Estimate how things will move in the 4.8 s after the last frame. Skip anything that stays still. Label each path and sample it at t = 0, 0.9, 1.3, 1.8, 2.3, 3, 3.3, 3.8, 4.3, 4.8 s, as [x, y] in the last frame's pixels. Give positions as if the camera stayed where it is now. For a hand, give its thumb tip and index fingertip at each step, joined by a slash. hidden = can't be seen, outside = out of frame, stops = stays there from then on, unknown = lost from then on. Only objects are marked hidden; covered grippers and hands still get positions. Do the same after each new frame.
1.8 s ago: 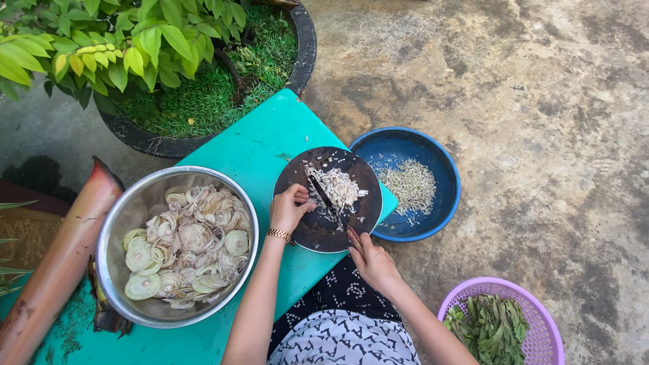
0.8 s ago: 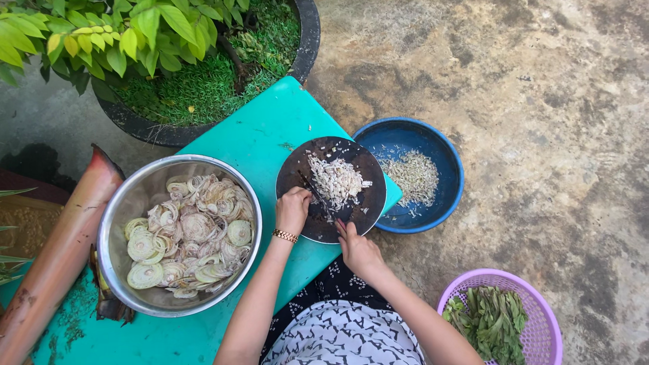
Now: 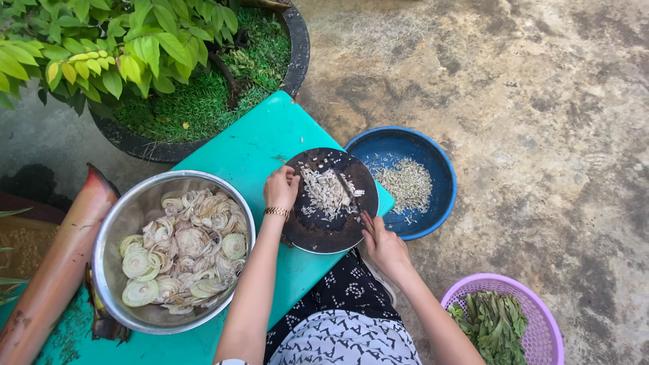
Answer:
cleaver with reddish handle: [350, 196] [335, 206] [329, 198] [328, 200] [336, 194] [336, 190] [340, 190] [346, 191] [332, 199] [334, 194]
pile of minced banana blossom: [327, 191] [316, 204] [318, 199] [318, 199] [318, 199] [318, 199] [318, 199] [330, 197] [323, 196] [323, 196]
left hand: [297, 177]/[293, 173] [304, 191]/[301, 186] [304, 188]/[303, 186] [299, 190]/[294, 187] [290, 206]/[287, 191] [304, 231]/[283, 198] [303, 223]/[291, 201] [321, 201]/[318, 180] [296, 208]/[294, 199] [295, 213]/[292, 205]
right hand: [364, 233]/[375, 227] [355, 239]/[365, 235] [348, 234]/[356, 230] [341, 231]/[350, 227] [352, 229]/[361, 225] [355, 225]/[364, 218] [358, 226]/[367, 221] [359, 224]/[370, 221] [355, 237]/[364, 232] [351, 226]/[361, 221]

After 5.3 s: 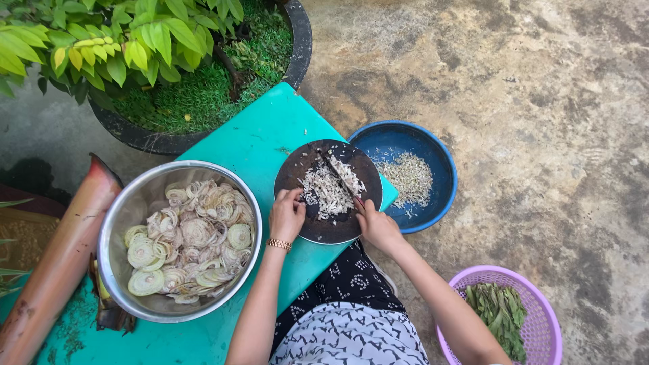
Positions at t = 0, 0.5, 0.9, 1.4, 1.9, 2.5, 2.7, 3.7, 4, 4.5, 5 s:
cleaver with reddish handle: [342, 181] [347, 190] [340, 191] [332, 189] [340, 186] [351, 183] [358, 181] [352, 180] [362, 180] [357, 176] [349, 182]
left hand: [301, 204]/[300, 193] [329, 194]/[329, 186] [316, 196]/[315, 191] [306, 202]/[305, 198] [310, 204]/[309, 200] [312, 204]/[312, 199] [313, 205]/[313, 198] [310, 165]/[310, 155] [319, 167]/[319, 167] [316, 194]/[311, 179] [333, 217]/[324, 190]
right hand: [358, 218]/[367, 213] [369, 228]/[379, 220] [359, 227]/[368, 221] [351, 224]/[359, 216] [355, 224]/[364, 216] [359, 219]/[368, 217] [366, 213]/[375, 211] [362, 214]/[373, 212] [373, 216]/[384, 211] [372, 215]/[381, 212] [366, 217]/[377, 211]

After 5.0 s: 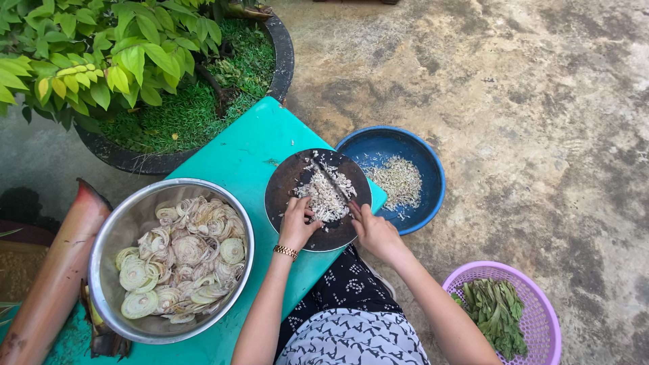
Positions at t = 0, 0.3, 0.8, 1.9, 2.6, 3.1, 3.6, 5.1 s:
cleaver with reddish handle: [337, 188] [341, 185] [323, 204] [321, 202] [319, 217] [315, 212] [314, 228] [315, 210]
left hand: [322, 223]/[312, 197] [314, 186]/[312, 179] [291, 190]/[289, 187] [281, 211]/[279, 209] [301, 215]/[300, 212] [299, 213]/[300, 210] [289, 223]/[288, 218] [295, 206]/[291, 209]
right hand: [355, 221]/[365, 215] [356, 223]/[368, 218] [342, 245]/[348, 234] [338, 236]/[347, 232] [345, 255]/[352, 245] [338, 252]/[345, 244] [336, 264]/[337, 245] [339, 249]/[341, 239]

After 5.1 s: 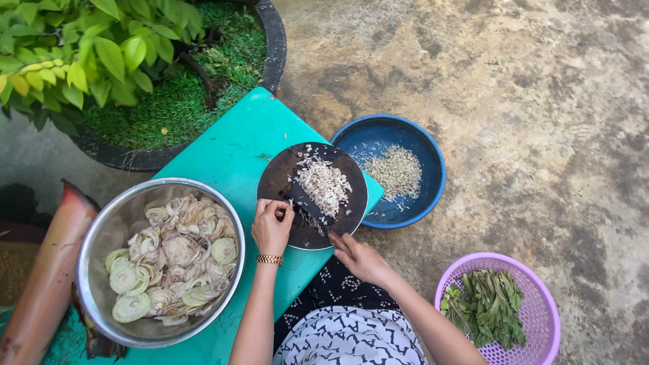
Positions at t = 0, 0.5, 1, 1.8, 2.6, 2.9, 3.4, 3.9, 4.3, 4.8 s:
cleaver with reddish handle: [311, 213] [342, 189] [394, 162] [326, 198] [321, 201] [321, 198] [322, 198] [323, 198] [324, 199] [326, 203]
pile of minced banana blossom: [323, 184] [343, 174] [382, 178] hidden hidden hidden hidden hidden hidden hidden
handful of banana blossom slices: hidden hidden hidden hidden hidden hidden hidden hidden [158, 270] [201, 212]
left hand: [290, 209]/[286, 212] [318, 194]/[319, 185] [299, 196]/[296, 182] [146, 259]/[123, 251] [168, 265]/[162, 259] [176, 257]/[158, 225] [165, 271]/[162, 252] [188, 307]/[163, 269] [168, 279]/[158, 266] [211, 229]/[210, 218]
right hand: [336, 253]/[339, 242] [363, 228]/[370, 220] [399, 200]/[411, 199] [345, 233]/[355, 222] [345, 235]/[355, 224] [344, 235]/[354, 223] [345, 234]/[355, 224] [347, 235]/[357, 224] [347, 235]/[357, 224] [345, 239]/[353, 230]

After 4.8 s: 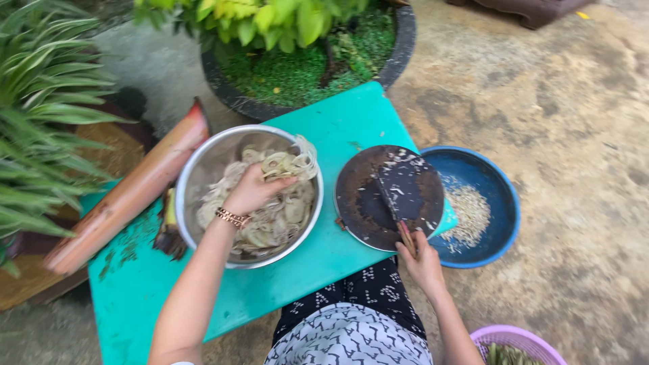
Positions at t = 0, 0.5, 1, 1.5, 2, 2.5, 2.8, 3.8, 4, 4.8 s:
handful of banana blossom slices: [290, 164] [372, 188] [375, 187] [381, 185] [382, 189] [381, 188] [382, 189] [384, 189] stops
left hand: [294, 182]/[294, 173] [372, 202]/[364, 176] [370, 193]/[372, 189] stops

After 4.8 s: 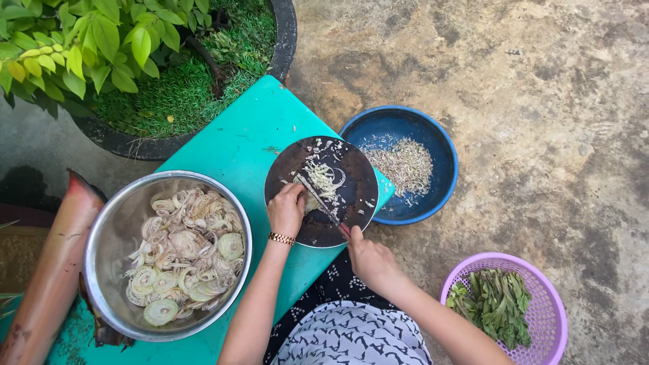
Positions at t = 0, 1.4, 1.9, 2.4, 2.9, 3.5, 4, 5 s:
cleaver with reddish handle: [322, 205] [315, 190] [315, 202] [319, 201] [318, 195] [321, 209] [317, 207] [328, 199]
left hand: [304, 195]/[303, 190] [299, 194]/[299, 191] [298, 194]/[299, 190] [306, 209]/[302, 205] [303, 208]/[300, 203] [300, 206]/[301, 202] [298, 206]/[298, 205] [299, 196]/[282, 184]
right hand: [353, 246]/[358, 239] [341, 232]/[347, 224] [335, 233]/[341, 228] [345, 241]/[352, 231] [343, 235]/[350, 227] [349, 247]/[354, 241] [344, 247]/[351, 238] [352, 243]/[362, 236]

